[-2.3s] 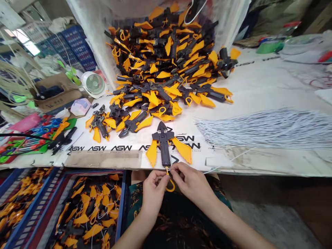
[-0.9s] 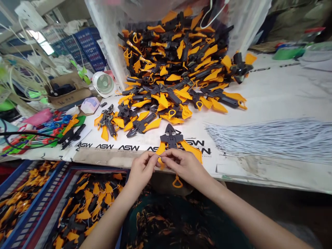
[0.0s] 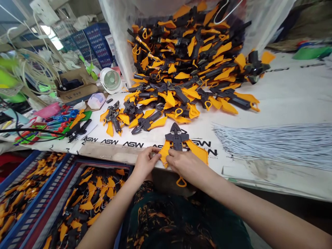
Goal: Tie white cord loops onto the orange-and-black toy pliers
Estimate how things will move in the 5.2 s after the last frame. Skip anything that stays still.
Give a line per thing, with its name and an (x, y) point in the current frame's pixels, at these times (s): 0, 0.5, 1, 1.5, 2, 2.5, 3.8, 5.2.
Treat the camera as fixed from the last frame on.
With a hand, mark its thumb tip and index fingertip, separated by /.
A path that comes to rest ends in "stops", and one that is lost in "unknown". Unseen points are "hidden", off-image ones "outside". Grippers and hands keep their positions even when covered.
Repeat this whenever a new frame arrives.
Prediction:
orange-and-black toy pliers: (177, 142) (178, 143) (177, 143) (177, 143) (178, 142) (178, 142) (182, 141) (183, 137)
white cord: (162, 155) (163, 155) (161, 156) (161, 166) (165, 167) (166, 167) (168, 159) (209, 167)
left hand: (160, 155)/(160, 152) (160, 155)/(160, 153) (160, 156)/(161, 153) (158, 168)/(159, 165) (163, 168)/(163, 165) (163, 168)/(164, 164) (164, 159)/(166, 159) (169, 150)/(171, 153)
right hand: (172, 160)/(171, 163) (172, 160)/(171, 163) (169, 162)/(169, 165) (169, 161)/(169, 165) (172, 160)/(173, 164) (171, 163)/(171, 166) (167, 158)/(164, 160) (172, 149)/(173, 154)

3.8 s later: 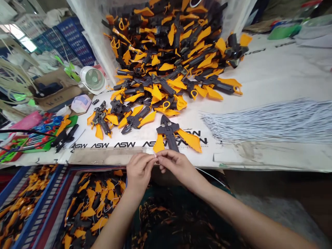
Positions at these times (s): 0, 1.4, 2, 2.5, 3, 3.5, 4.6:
white cord: (159, 157) (199, 158) (202, 159) (202, 160) (201, 158) (192, 157) (179, 158)
left hand: (154, 157)/(157, 157) (159, 148)/(161, 150) (158, 147)/(162, 147) (156, 149)/(158, 152) (158, 157)/(155, 160) (181, 159)/(179, 144) (180, 139)/(178, 144)
right hand: (156, 157)/(155, 158) (161, 146)/(163, 151) (161, 144)/(164, 151) (161, 149)/(164, 154) (165, 154)/(166, 161) (202, 157)/(195, 155) (189, 172)/(179, 164)

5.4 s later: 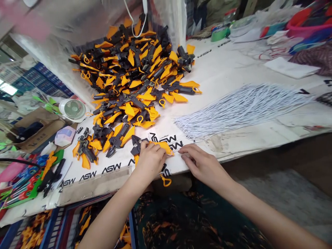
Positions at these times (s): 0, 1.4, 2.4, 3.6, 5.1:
orange-and-black toy pliers: (149, 153) (146, 154) (142, 155) stops
white cord: (175, 152) (172, 148) (156, 155) (157, 164) (156, 163)
left hand: (167, 153)/(165, 157) (164, 152)/(168, 145) (154, 156)/(158, 155) (155, 163)/(157, 165) (154, 167)/(155, 167)
right hand: (184, 155)/(178, 154) (178, 131)/(180, 130) (155, 156)/(157, 159) (155, 163)/(160, 166) (156, 163)/(160, 168)

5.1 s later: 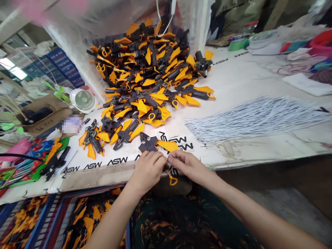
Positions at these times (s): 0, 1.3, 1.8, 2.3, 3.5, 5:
orange-and-black toy pliers: (127, 134) (127, 134) (125, 136) (143, 147) (153, 149) (154, 147)
orange-and-black toy pliers: hidden (154, 116) (154, 116) (165, 127) (168, 125) (168, 125)
white cord: hidden hidden (208, 146) (203, 139) (169, 154) (200, 160)
left hand: (164, 162)/(165, 163) (82, 242)/(79, 236) (134, 132)/(131, 127) (137, 152)/(151, 150) (158, 176)/(155, 175) (163, 173)/(165, 173)
right hand: (168, 158)/(171, 164) (214, 143)/(213, 142) (211, 147)/(211, 145) (203, 140)/(202, 139) (170, 154)/(168, 156) (168, 167)/(167, 170)

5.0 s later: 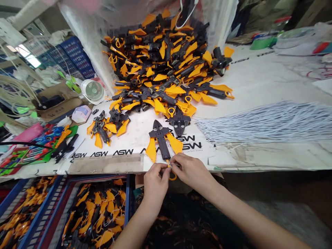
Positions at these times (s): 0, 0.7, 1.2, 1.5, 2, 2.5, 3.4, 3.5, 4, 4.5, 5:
white cord: (209, 159) (208, 160) (208, 160) (208, 160) (208, 160) (161, 163) (153, 163) (153, 163) (153, 163) (151, 161) (140, 166)
left hand: (168, 168)/(169, 168) (167, 169)/(168, 168) (166, 168)/(168, 168) (166, 168)/(168, 168) (163, 166)/(165, 167) (150, 160)/(151, 164) (149, 165)/(150, 164) (150, 165)/(151, 164) (151, 164)/(151, 163) (150, 162)/(152, 162) (131, 170)/(131, 179)
right hand: (173, 162)/(172, 165) (171, 161)/(171, 164) (171, 162)/(169, 164) (172, 162)/(169, 164) (170, 163)/(168, 162) (169, 164)/(165, 163) (157, 157)/(158, 160) (157, 157)/(158, 160) (156, 158)/(157, 162) (153, 160)/(149, 157) (153, 163)/(146, 157)

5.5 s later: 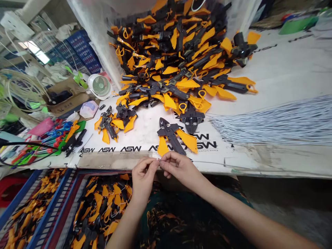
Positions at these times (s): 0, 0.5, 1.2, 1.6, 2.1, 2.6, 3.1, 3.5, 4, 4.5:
white cord: (195, 160) (196, 162) (200, 161) (199, 160) (198, 160) (197, 161) (199, 160) (192, 158) (213, 149) (186, 145)
left hand: (157, 161)/(159, 163) (156, 166)/(161, 165) (158, 157)/(158, 160) (159, 160)/(162, 162) (160, 163)/(164, 163) (155, 165)/(158, 167) (154, 169)/(157, 170) (165, 172)/(162, 156) (186, 161)/(191, 151) (185, 146)/(185, 143)
right hand: (158, 163)/(161, 164) (158, 163)/(160, 167) (159, 161)/(162, 163) (162, 161)/(163, 163) (161, 163)/(165, 167) (160, 164)/(164, 168) (161, 166)/(164, 173) (200, 158)/(191, 155) (237, 145)/(227, 144) (174, 172)/(167, 170)

